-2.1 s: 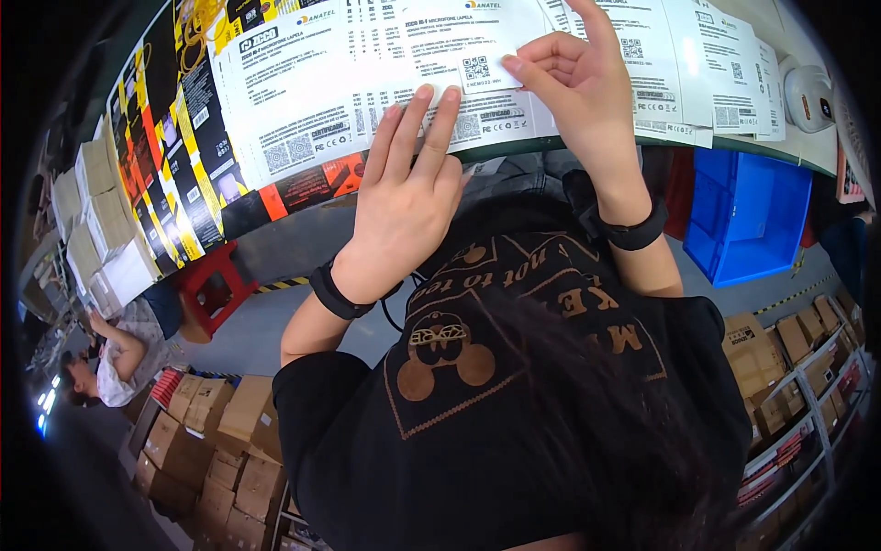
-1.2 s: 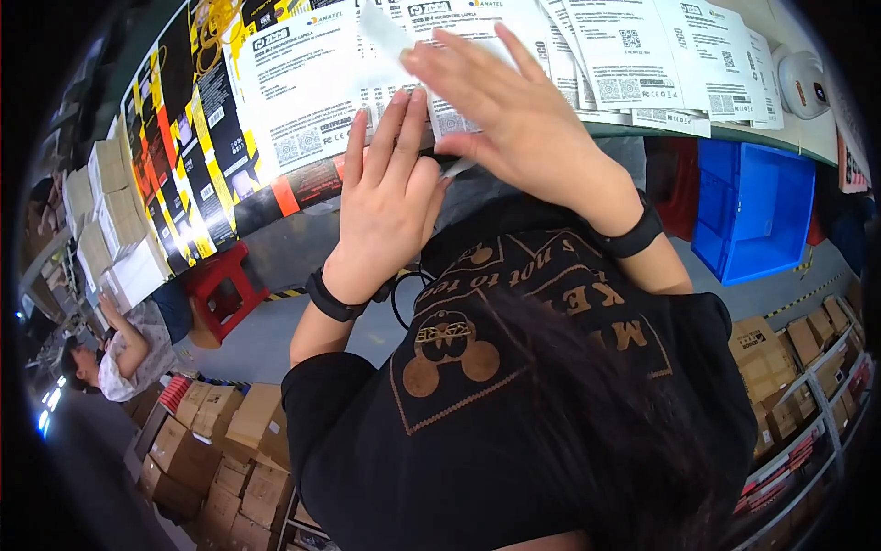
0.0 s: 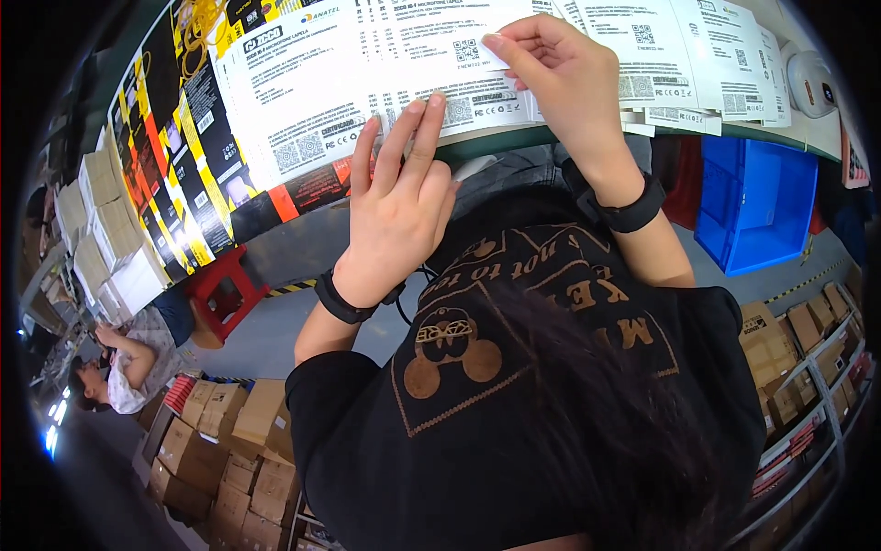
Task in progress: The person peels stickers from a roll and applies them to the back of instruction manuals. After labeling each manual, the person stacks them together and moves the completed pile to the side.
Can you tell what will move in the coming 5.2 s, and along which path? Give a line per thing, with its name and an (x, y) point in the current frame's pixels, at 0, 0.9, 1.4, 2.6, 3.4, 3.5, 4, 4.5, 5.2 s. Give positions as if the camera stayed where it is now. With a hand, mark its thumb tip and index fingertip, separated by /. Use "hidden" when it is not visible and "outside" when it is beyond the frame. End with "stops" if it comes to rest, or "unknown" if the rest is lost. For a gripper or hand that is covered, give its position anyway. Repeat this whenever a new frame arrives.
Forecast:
strip of QR stickers: hidden (459, 162) (418, 154) (436, 160) (464, 149) (486, 173) (492, 172) (488, 166) (499, 144)
white instruction manual: (461, 58) (555, 45) hidden hidden hidden hidden hidden hidden hidden
small stack of white manuals: (306, 85) (306, 85) (306, 85) (306, 85) (306, 85) (306, 85) (306, 85) (422, 70) (407, 29)
QR code sticker: hidden hidden hidden (436, 123) (539, 4) (537, 18) (490, 59) hidden hidden
right hand: (493, 50)/(496, 37) (503, 99)/(500, 31) (469, 163)/(450, 122) (456, 51)/outside (584, 15)/outside (592, 24)/outside (514, 54)/(546, 0) (518, 57)/(550, 1) (515, 50)/outside

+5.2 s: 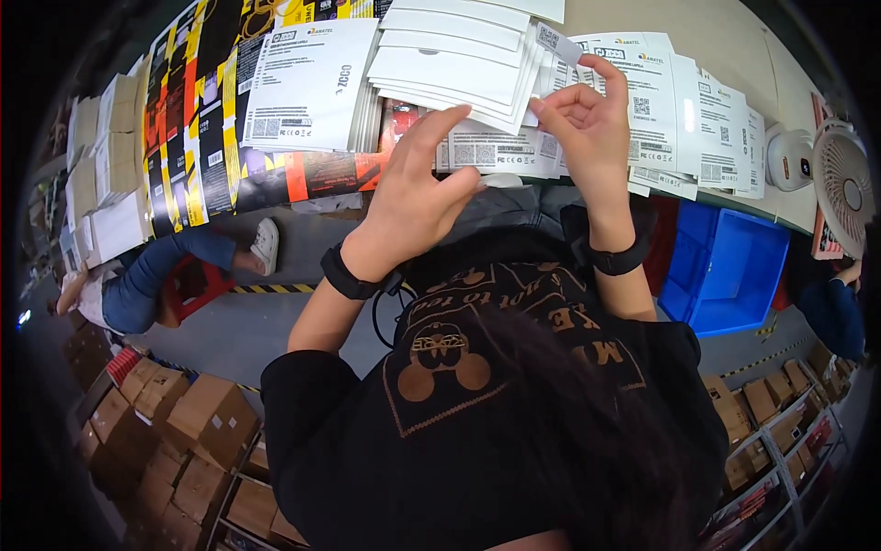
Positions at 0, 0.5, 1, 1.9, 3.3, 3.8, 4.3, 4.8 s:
strip of QR stickers: (500, 180) (497, 162) (451, 121) (356, 212) (483, 202) (472, 204) (475, 212) (475, 213)
white instruction manual: (502, 145) (502, 145) (502, 145) (502, 145) (502, 145) (540, 121) (548, 137) hidden
small stack of white manuals: (454, 62) (456, 54) (444, 11) (402, 33) hidden hidden hidden hidden
QR code sticker: (557, 44) (555, 44) (559, 42) (551, 36) hidden hidden (498, 116) (493, 119)
left hand: (476, 189)/(455, 182) (475, 158)/(460, 154) (402, 115)/(393, 101) (326, 222)/(321, 194) (458, 210)/(450, 207) (449, 212)/(439, 211) (453, 223)/(442, 223) (452, 223)/(440, 224)
right hand: (532, 103)/(572, 61) (530, 106)/(569, 61) (530, 106)/(567, 60) (528, 105)/(564, 56) (530, 108)/(551, 59) (511, 129)/(526, 76) (522, 112)/(522, 110) (510, 115)/(515, 118)

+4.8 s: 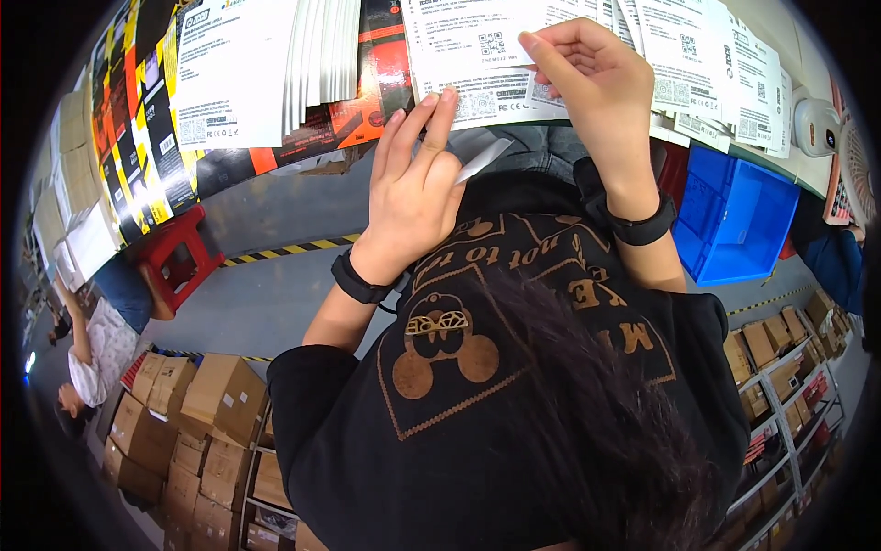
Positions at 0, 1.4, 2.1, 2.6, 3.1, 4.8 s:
strip of QR stickers: (482, 158) (464, 155) (450, 152) (456, 130) (443, 134) (483, 180)
left hand: (455, 171)/(442, 174) (443, 171)/(431, 177) (430, 169)/(419, 165) (466, 141)/(438, 93) (461, 125)/(436, 111) (485, 176)/(464, 175)
right hand: (524, 43)/(529, 46) (531, 11)/outside (493, 150)/(485, 106) (487, 118)/(488, 106) (511, 83)/(520, 2) (508, 39)/outside

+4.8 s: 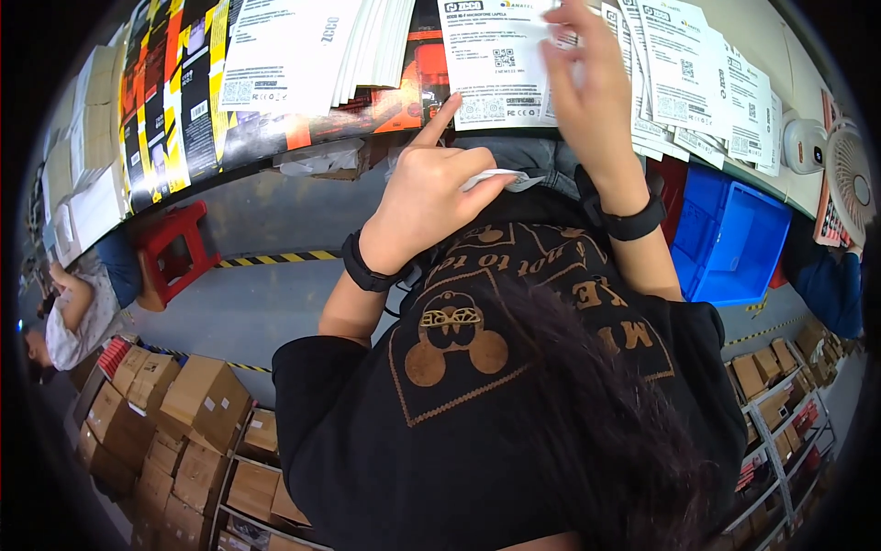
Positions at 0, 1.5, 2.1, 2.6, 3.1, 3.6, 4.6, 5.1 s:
strip of QR stickers: (501, 179) (559, 88) (533, 100) (571, 139) (604, 81) (610, 122) hidden hidden
white instruction manual: hidden outside hidden outside (639, 40) (630, 76) (625, 82) (625, 82)
QR code sticker: hidden hidden hidden hidden (804, 90) (722, 96) (628, 84) (633, 86)
QR code sticker: hidden hidden hidden hidden (813, 121) (773, 81) hidden hidden
left hand: (504, 175)/(484, 173) (562, 82)/(541, 78) (516, 92)/(499, 89) (555, 150)/(549, 140) (566, 0)/(588, 7) (588, 112)/(572, 104) (591, 189)/(586, 174) (587, 193)/(584, 177)

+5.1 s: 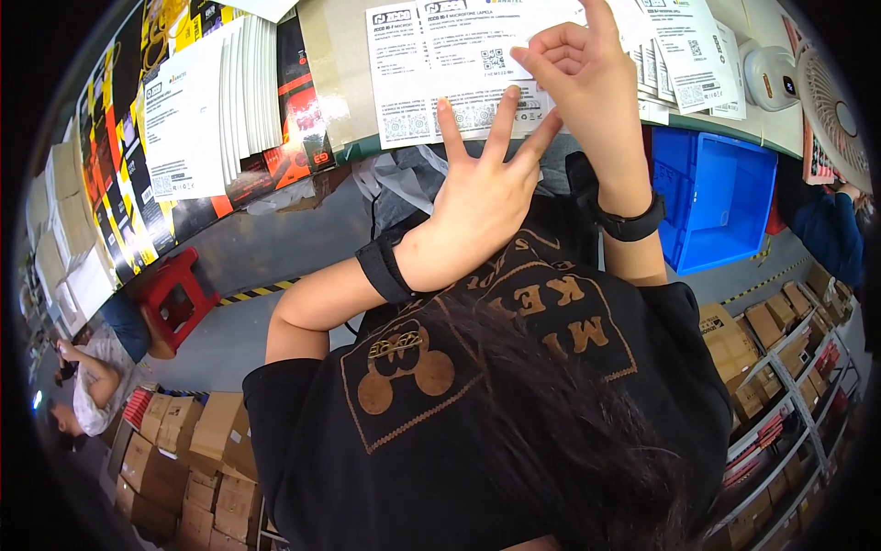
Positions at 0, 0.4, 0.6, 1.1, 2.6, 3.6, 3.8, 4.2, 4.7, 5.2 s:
strip of QR stickers: hidden hidden hidden hidden hidden (502, 140) (516, 167) (510, 185) stops
white instruction manual: hidden hidden hidden outside outside (520, 31) (515, 43) (498, 54) stops
QR code sticker: hidden hidden hidden hidden hidden outside outside (546, 44) (511, 53) (512, 47)
left hand: (517, 183)/(513, 166) (522, 181)/(518, 159) (521, 176)/(514, 160) (527, 173)/(520, 156) (552, 229)/(545, 222) (485, 150)/(469, 154) (488, 173)/(474, 173) (490, 189)/(478, 185) (486, 190)/(474, 182) (485, 186)/(474, 178)
right hand: (520, 56)/outside (533, 40)/outside (536, 9)/outside outside unknown

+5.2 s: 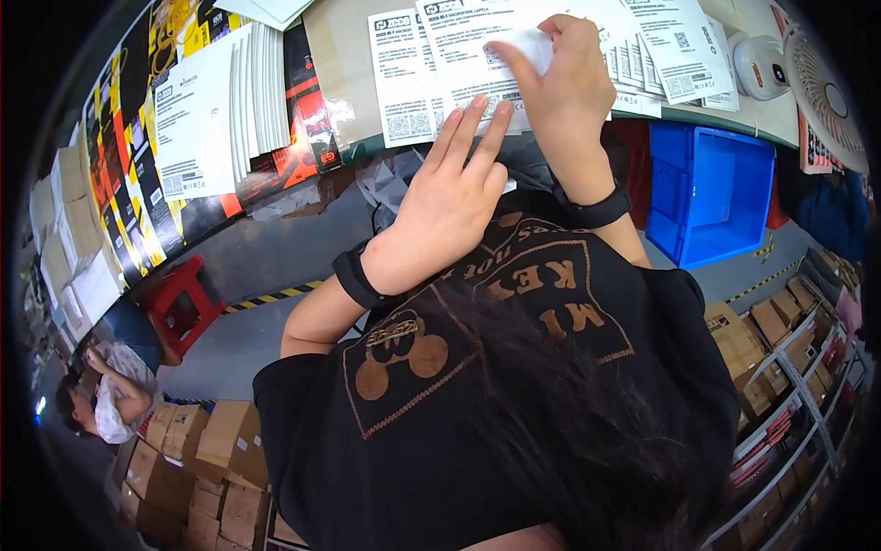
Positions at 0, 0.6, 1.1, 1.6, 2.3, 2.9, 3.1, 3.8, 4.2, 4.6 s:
strip of QR stickers: (508, 185) (462, 113) (472, 120) (462, 114) (445, 168) (414, 144) (392, 112) (445, 109) (461, 171) (453, 124)
small stack of white manuals: (264, 8) (264, 8) (264, 8) (264, 8) outside outside outside (501, 32) (515, 56) (554, 22)
QR code sticker: hidden (455, 95) (484, 79) outside outside hidden hidden hidden hidden (740, 12)
QR code sticker: hidden hidden hidden (469, 94) hidden hidden hidden hidden outside outside
left hand: (487, 187)/(476, 179) (448, 122)/(437, 104) (479, 118)/(457, 107) (477, 99)/(451, 90) (444, 165)/(426, 162) (394, 144)/(378, 146) (389, 108)/(378, 110) (426, 46)/(413, 55) (435, 120)/(428, 114) (413, 76)/(430, 68)
right hand: (522, 38)/(547, 28) (498, 124)/(494, 99) (509, 76)/(508, 38) (492, 98)/(513, 4) (343, 18)/outside unknown

